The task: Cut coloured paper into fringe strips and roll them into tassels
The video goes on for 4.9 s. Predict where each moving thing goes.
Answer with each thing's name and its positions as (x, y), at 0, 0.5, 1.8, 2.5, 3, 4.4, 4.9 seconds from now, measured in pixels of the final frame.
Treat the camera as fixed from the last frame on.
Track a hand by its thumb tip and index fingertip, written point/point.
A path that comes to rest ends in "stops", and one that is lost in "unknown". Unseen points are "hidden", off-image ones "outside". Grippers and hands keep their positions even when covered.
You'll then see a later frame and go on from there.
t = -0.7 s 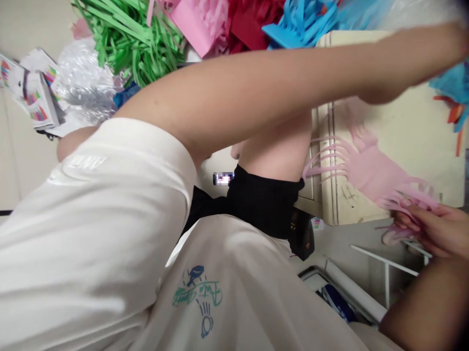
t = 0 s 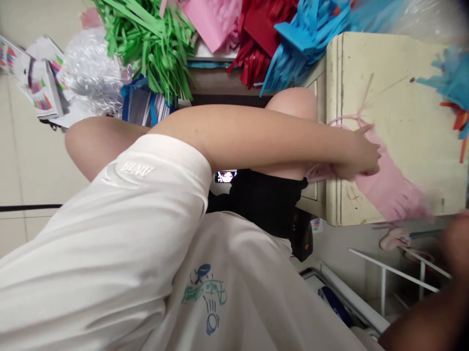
pink fringed paper sheet: (383, 181) (376, 163) (356, 176) (355, 179) (355, 177) (355, 181) (352, 182)
left hand: (338, 171)/(356, 180) (328, 141)/(348, 150) (327, 173)/(329, 173) (354, 159)/(344, 159) (348, 154)/(341, 154) (361, 168)/(359, 168) (330, 203)/(353, 175)

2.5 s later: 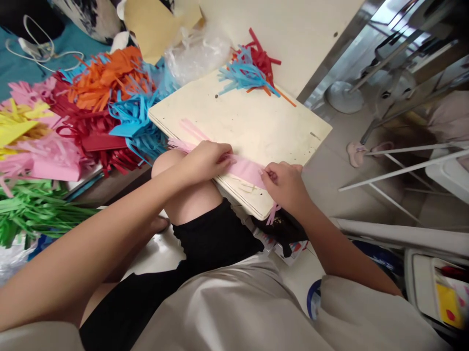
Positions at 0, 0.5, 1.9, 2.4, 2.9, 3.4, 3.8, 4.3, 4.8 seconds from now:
left hand: (229, 162)/(227, 165) (226, 159)/(220, 164) (236, 164)/(242, 161) (250, 198)/(247, 165) (253, 195)/(245, 165) (234, 195)/(241, 170) (228, 185)/(234, 180) (226, 171)/(223, 175) (227, 168)/(219, 174)
right hand: (260, 171)/(268, 181) (263, 165)/(269, 177) (261, 165)/(265, 175) (262, 165)/(266, 174) (261, 170)/(258, 161) (243, 200)/(248, 175) (251, 198)/(249, 187) (261, 177)/(265, 187) (263, 177)/(271, 186)

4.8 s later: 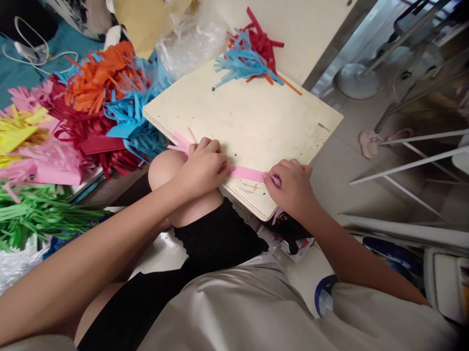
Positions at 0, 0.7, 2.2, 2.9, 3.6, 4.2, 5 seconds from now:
left hand: (227, 167)/(219, 173) (226, 164)/(220, 174) (228, 183)/(241, 170) (225, 167)/(223, 172) (225, 162)/(225, 163) (234, 161)/(239, 160) (226, 155)/(224, 176)
right hand: (266, 174)/(274, 184) (266, 172)/(271, 182) (253, 187)/(250, 181) (260, 178)/(263, 182) (265, 176)/(270, 180) (266, 176)/(265, 172) (272, 172)/(272, 167)

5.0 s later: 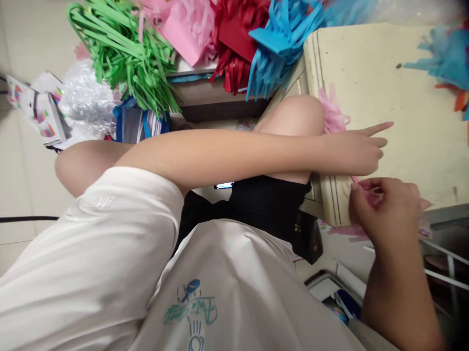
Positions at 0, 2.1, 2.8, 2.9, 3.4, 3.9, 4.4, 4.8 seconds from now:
pink fringed paper sheet: (355, 179) (351, 173) (350, 179) (349, 179) (347, 181) (347, 176) (344, 180) (340, 180)
left hand: (364, 150)/(357, 168) (343, 176)/(340, 174) (344, 164)/(337, 166) (353, 165)/(341, 166) (350, 166)/(333, 169) (353, 160)/(338, 162) (342, 155)/(328, 161) (334, 156)/(320, 158)
right hand: (351, 193)/(361, 190) (339, 193)/(351, 162) (331, 194)/(345, 175) (330, 192)/(339, 179) (343, 188)/(348, 192) (346, 187)/(349, 193) (352, 196)/(349, 199) (355, 198)/(349, 201)

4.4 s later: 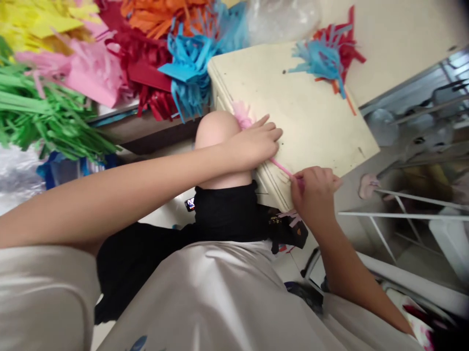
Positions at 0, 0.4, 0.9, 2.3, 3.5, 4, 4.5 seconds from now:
pink fringed paper sheet: (281, 168) (279, 169) (279, 169) (283, 167) hidden hidden (119, 119)
left hand: (270, 148)/(264, 155) (265, 151)/(257, 155) (264, 150)/(259, 153) (280, 161)/(276, 167) unknown
right hand: (292, 178)/(294, 182) (295, 180)/(293, 184) (295, 178)/(295, 183) (290, 177)/(285, 173) unknown

